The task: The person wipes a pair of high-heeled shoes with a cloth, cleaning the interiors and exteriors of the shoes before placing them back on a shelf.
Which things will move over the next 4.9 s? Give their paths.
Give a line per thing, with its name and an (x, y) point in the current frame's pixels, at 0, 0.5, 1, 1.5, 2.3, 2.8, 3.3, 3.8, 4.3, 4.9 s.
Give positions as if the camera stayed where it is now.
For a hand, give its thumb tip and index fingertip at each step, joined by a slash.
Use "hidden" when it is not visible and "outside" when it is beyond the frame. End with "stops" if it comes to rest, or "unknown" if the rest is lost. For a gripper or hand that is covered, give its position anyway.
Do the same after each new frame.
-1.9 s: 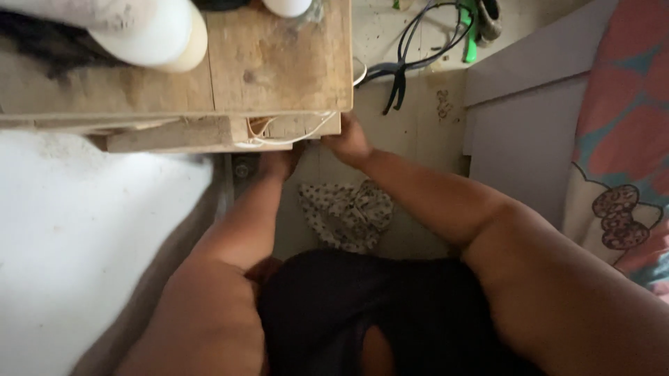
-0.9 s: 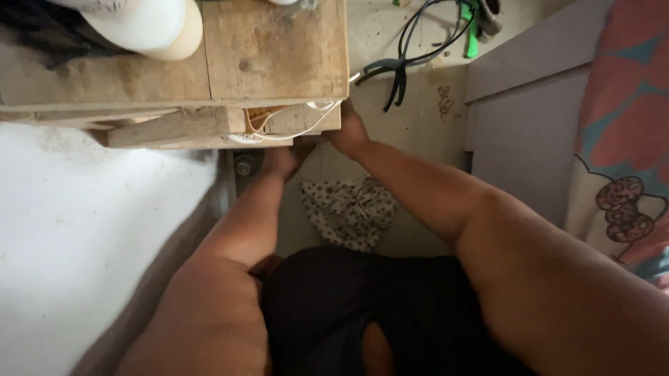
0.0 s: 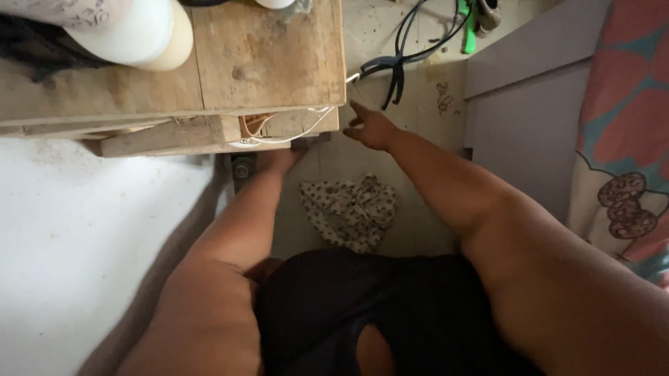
cream polka-dot cloth: (349, 212) (350, 191) (518, 258) (543, 208) (606, 218) hidden hidden hidden hidden hidden
left hand: (308, 146)/(290, 124) (325, 172)/(303, 158) (384, 230)/(380, 205) (397, 192)/(389, 185) (443, 303)/(414, 259) outside/(659, 277) unknown
right hand: (345, 132)/(353, 99) (375, 200)/(375, 185) (560, 262)/(562, 237) (539, 212)/(538, 219) (545, 232)/(540, 224) unknown

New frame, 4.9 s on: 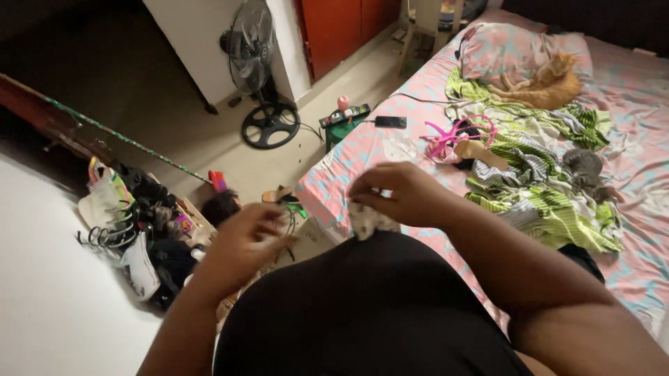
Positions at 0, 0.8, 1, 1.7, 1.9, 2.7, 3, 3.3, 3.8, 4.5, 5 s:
cream polka-dot cloth: (369, 218) (332, 205) (440, 151) (495, 119) (512, 110) (410, 138) (374, 148) (348, 156) (371, 124) (362, 187) (355, 230)
left hand: (287, 236)/(281, 209) (221, 239)/(210, 225) (215, 226)/(206, 209) (260, 171)/(262, 167) (284, 158)/(285, 159) (299, 130)/(300, 132) (301, 130)/(303, 131) (316, 141)/(317, 144) (368, 130)/(369, 138) (365, 145)/(367, 154) (286, 165)/(293, 170)
right hand: (357, 201)/(353, 196) (398, 179)/(407, 174) (453, 137)/(454, 131) (445, 137)/(447, 130) (396, 179)/(395, 174) outside (371, 161)/(361, 160) (358, 151)/(352, 150) (386, 154)/(378, 146) (568, 127)/(568, 114) (356, 220)/(356, 218)

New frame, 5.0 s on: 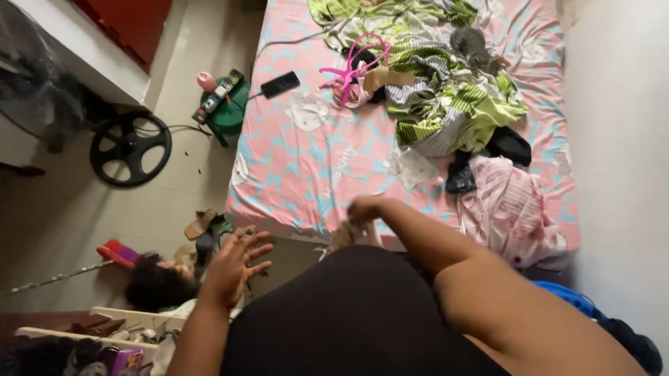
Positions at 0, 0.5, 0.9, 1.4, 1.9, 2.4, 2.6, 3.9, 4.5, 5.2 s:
cream polka-dot cloth: (353, 236) (266, 195) (309, 160) (310, 156) (317, 139) (304, 151) (299, 170) (218, 330) (219, 323) (235, 306)
tan high-heeled mule: (388, 78) (388, 78) (388, 78) (398, 76) (402, 74) (340, 83) (316, 76) (134, 246) (141, 285) (151, 297)
left hand: (250, 236)/(256, 229) (281, 210)/(281, 201) (308, 177)/(298, 163) (314, 172)/(304, 161) (317, 159)/(310, 151) (306, 141)/(269, 143) (296, 146)/(262, 156) (166, 350)/(175, 331) (166, 315)/(167, 297) (200, 301)/(187, 286)
right hand: (349, 227)/(345, 222) (313, 181)/(297, 172) (371, 112)/(371, 101) (362, 87)/(361, 82) (388, 87)/(387, 87) (363, 59)/(369, 52) (353, 53)/(355, 36) (182, 301)/(168, 291) (192, 288)/(185, 261) (200, 289)/(154, 250)

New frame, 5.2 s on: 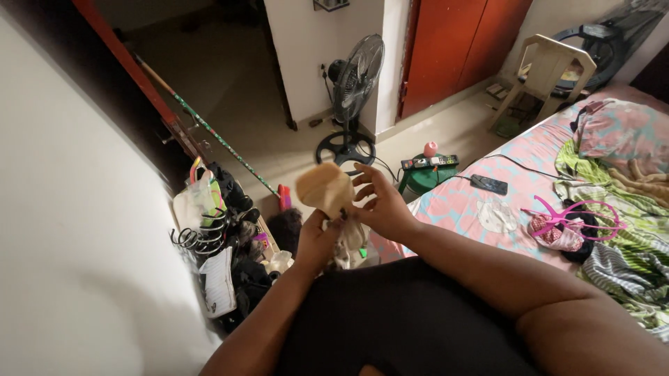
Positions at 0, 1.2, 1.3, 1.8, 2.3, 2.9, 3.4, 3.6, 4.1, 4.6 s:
cream polka-dot cloth: (348, 243) (306, 231) (297, 227) (286, 249) (239, 279) (197, 271) (200, 278) (206, 262) (259, 191) (285, 201)
tan high-heeled mule: (326, 190) (336, 146) (352, 137) (377, 120) (344, 143) (312, 169) (288, 165) (277, 155) (257, 163) (263, 172)
left hand: (341, 218)/(340, 207) (282, 206)/(280, 197) (266, 205)/(264, 195) (237, 246)/(237, 237) (181, 279)/(188, 270) (131, 267)/(143, 257) (139, 286)/(149, 271) (168, 270)/(166, 266) (236, 193)/(245, 187) (267, 199)/(275, 192)
right hand: (352, 209)/(357, 168) (367, 197)/(364, 186) (376, 188)/(372, 179) (391, 170)/(387, 166) (366, 179)/(363, 178) (355, 179)/(352, 181) (329, 169)/(326, 172) (313, 163)/(311, 166) (289, 178)/(287, 182) (288, 188)/(287, 192)

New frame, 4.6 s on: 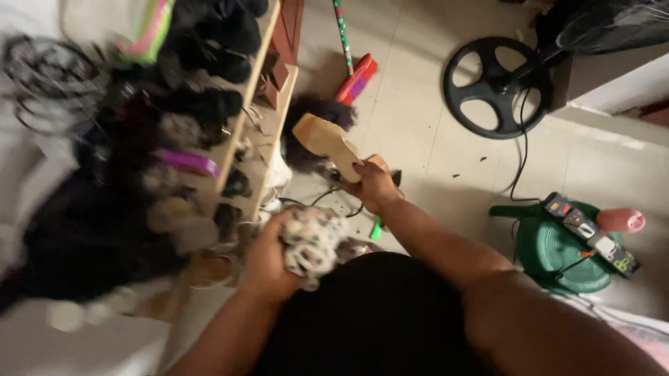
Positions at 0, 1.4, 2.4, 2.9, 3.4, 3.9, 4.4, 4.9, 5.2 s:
cream polka-dot cloth: (311, 244) (318, 252) (298, 246) (302, 241) (308, 229) (331, 219) (325, 221) (321, 247) (313, 253)
tan high-heeled mule: (329, 144) (267, 95) (247, 121) (241, 116) (233, 130) stops
tan high-heeled mule: (378, 164) (378, 164) (378, 164) (378, 164) (378, 164) (360, 185) (358, 139) (277, 97) (266, 89)
left hand: (290, 212)/(311, 211) (277, 230)/(293, 228) (278, 228)/(292, 227) (283, 222)/(296, 221) (286, 213)/(298, 211) (309, 205)/(319, 202) (302, 206)/(315, 203) (299, 232)/(309, 226) (292, 239)/(303, 232)
right hand: (357, 165)/(351, 165) (296, 84)/(288, 82) (245, 96)/(236, 104) (247, 111)/(243, 109) (346, 160)/(341, 151) (365, 207)/(373, 206) (381, 130)/(382, 126) (304, 107)/(300, 84) (264, 102)/(258, 86)

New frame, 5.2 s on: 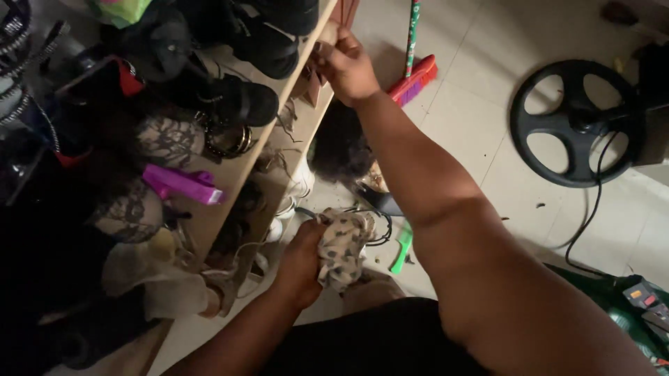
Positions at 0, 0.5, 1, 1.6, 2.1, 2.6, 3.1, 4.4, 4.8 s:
cream polka-dot cloth: (343, 249) (344, 247) (340, 246) (344, 233) (361, 230) (341, 209) (375, 246) (377, 241) (360, 244)
tan high-heeled mule: (328, 35) hidden hidden (300, 42) (300, 42) (300, 42) (300, 42) (300, 42) hidden
black pointed high-heeled shoe: (431, 191) (431, 191) (431, 191) (431, 191) (431, 191) (440, 187) (453, 192) (448, 115) (333, 82)
left hand: (322, 226)/(336, 220) (327, 224)/(341, 221) (321, 223)/(332, 221) (329, 220)/(334, 210) (341, 207)/(351, 205) (317, 199)/(320, 198) (359, 214)/(359, 216) (373, 219)/(371, 210) (350, 220)/(347, 212)
right hand: (325, 47)/(322, 25) (310, 30)/(300, 31) (300, 39)/(297, 31) (371, 106)/(371, 100) (407, 236)/(409, 235) (389, 225)/(384, 217) (412, 199)/(414, 196) (380, 167)/(395, 139) (324, 108)/(328, 83)

